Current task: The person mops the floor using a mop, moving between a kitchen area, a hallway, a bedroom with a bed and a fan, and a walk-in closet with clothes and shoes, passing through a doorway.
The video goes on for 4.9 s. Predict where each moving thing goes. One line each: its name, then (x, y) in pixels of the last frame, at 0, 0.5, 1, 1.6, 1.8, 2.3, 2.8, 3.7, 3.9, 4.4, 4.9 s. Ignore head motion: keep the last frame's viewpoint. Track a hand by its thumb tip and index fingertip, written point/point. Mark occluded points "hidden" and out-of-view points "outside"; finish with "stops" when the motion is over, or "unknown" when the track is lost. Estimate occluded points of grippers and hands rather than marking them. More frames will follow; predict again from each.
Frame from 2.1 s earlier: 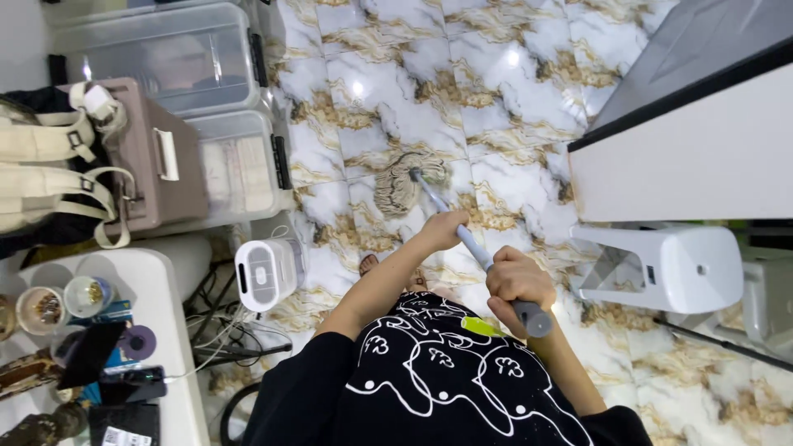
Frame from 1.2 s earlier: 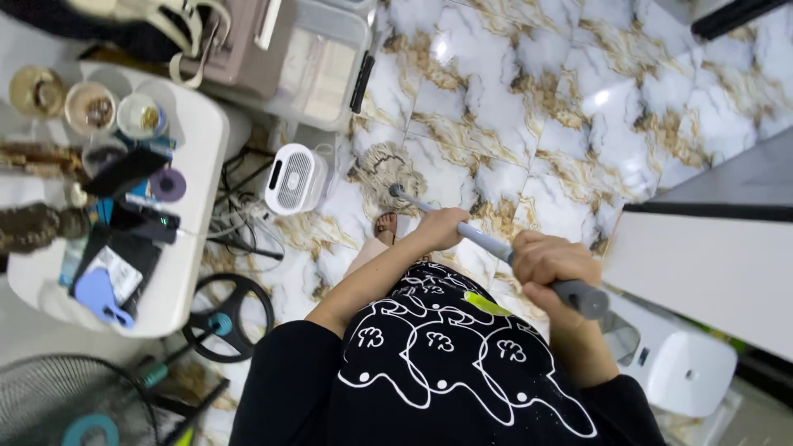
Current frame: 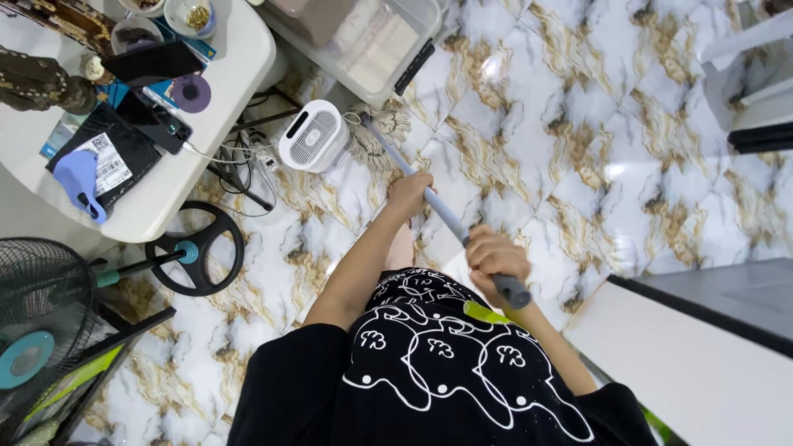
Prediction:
string mop with grey-blue handle: (403, 165) (389, 88) (379, 60) (406, 79) (403, 74) (387, 84) (400, 77) (389, 78) (410, 90) (385, 186) (289, 239)
left hand: (436, 190)/(428, 189) (431, 140)/(433, 136) (421, 115)/(421, 114) (453, 105)/(451, 108) (440, 106)/(433, 107) (410, 117)/(409, 105) (454, 94)/(440, 101) (418, 107)/(420, 97) (448, 113)/(440, 103) (439, 161)/(431, 163) (355, 209)/(350, 207)
right hand: (468, 270)/(484, 276) (496, 129)/(507, 139) (482, 77)/(499, 86) (521, 78)/(545, 74) (508, 104)/(530, 101) (472, 135)/(481, 131) (492, 103)/(506, 98) (479, 114)/(486, 111) (538, 100)/(549, 92) (509, 75)/(520, 75) (364, 266)/(378, 251)

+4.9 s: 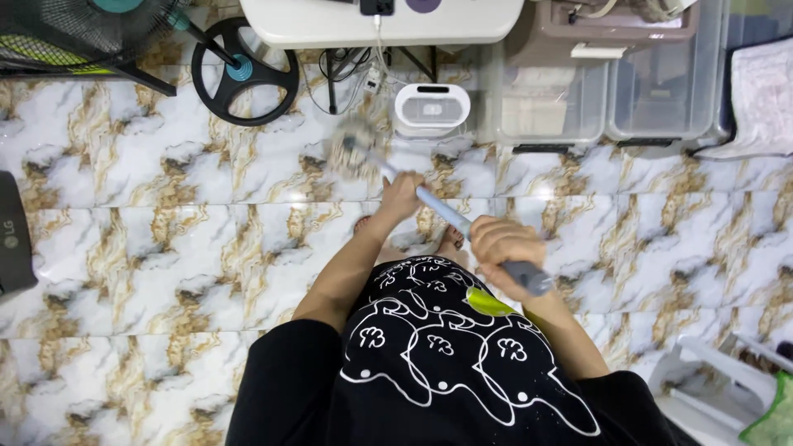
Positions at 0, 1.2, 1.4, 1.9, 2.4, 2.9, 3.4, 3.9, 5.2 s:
string mop with grey-blue handle: (388, 171) (267, 188) (273, 142) (228, 134) (223, 96) (201, 86) (207, 93) (214, 96) (124, 203)
left hand: (427, 196)/(424, 191) (342, 194)/(338, 193) (332, 173)/(329, 170) (283, 168)/(283, 165) (260, 148)/(267, 131) (256, 147)/(252, 136) (262, 151)/(259, 138) (274, 151)/(275, 135) (229, 221)/(232, 214)
right hand: (478, 268)/(491, 268) (345, 271)/(365, 271) (284, 261)/(300, 263) (162, 239)/(182, 243) (200, 170)/(202, 170) (181, 168)/(183, 168) (189, 171)/(191, 174) (188, 191)/(189, 192) (116, 283)/(122, 284)

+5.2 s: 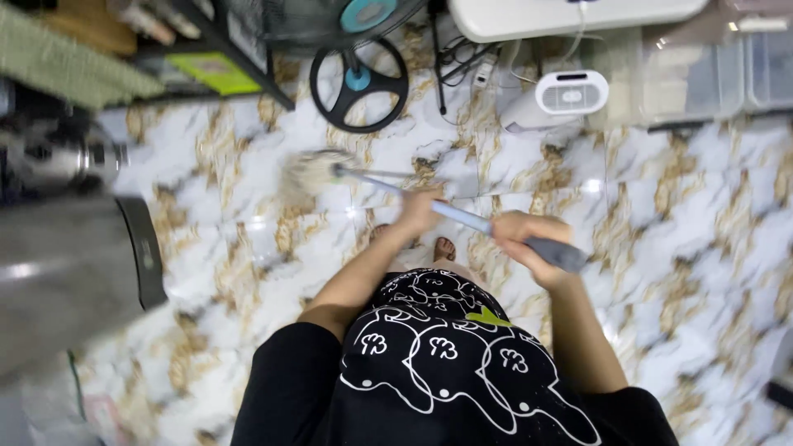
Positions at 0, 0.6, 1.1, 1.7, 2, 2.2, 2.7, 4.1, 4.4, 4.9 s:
string mop with grey-blue handle: (395, 191) (412, 203) (398, 252) (603, 319) (621, 396) (614, 427) (559, 296) (508, 325) (494, 337) outside
left hand: (438, 210)/(441, 203) (443, 242)/(436, 238) (418, 264)/(417, 264) (552, 334)/(550, 329) (552, 396)/(552, 388) (536, 408)/(542, 401) (508, 307)/(510, 307) (469, 331)/(468, 326) (460, 341)/(461, 336) outside
right hand: (502, 247)/(507, 248) (468, 312)/(483, 317) (490, 334)/(494, 337) outside outside outside (563, 431)/(562, 431) outside outside outside

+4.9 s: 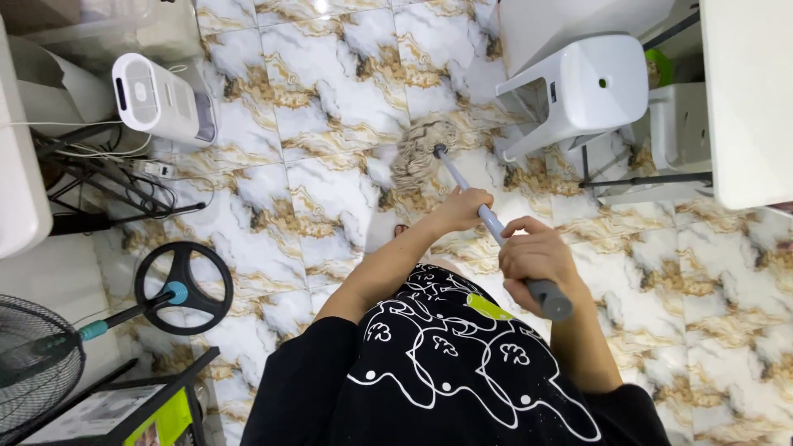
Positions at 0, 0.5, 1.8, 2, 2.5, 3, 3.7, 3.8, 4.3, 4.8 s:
string mop with grey-blue handle: (461, 182) (305, 238) (283, 316) (261, 327) (435, 355) (427, 385) outside outside outside outside
left hand: (488, 218)/(484, 212) (360, 245)/(359, 236) (348, 307)/(346, 296) (324, 310)/(325, 305) (470, 342)/(467, 338) (460, 365)/(460, 359) (360, 388)/(358, 385) (363, 393)/(361, 388) (291, 420)/(288, 418) outside
right hand: (507, 281)/(522, 281) (400, 285)/(403, 281) (362, 393)/(378, 386) (346, 390)/(356, 385) outside outside outside outside outside outside

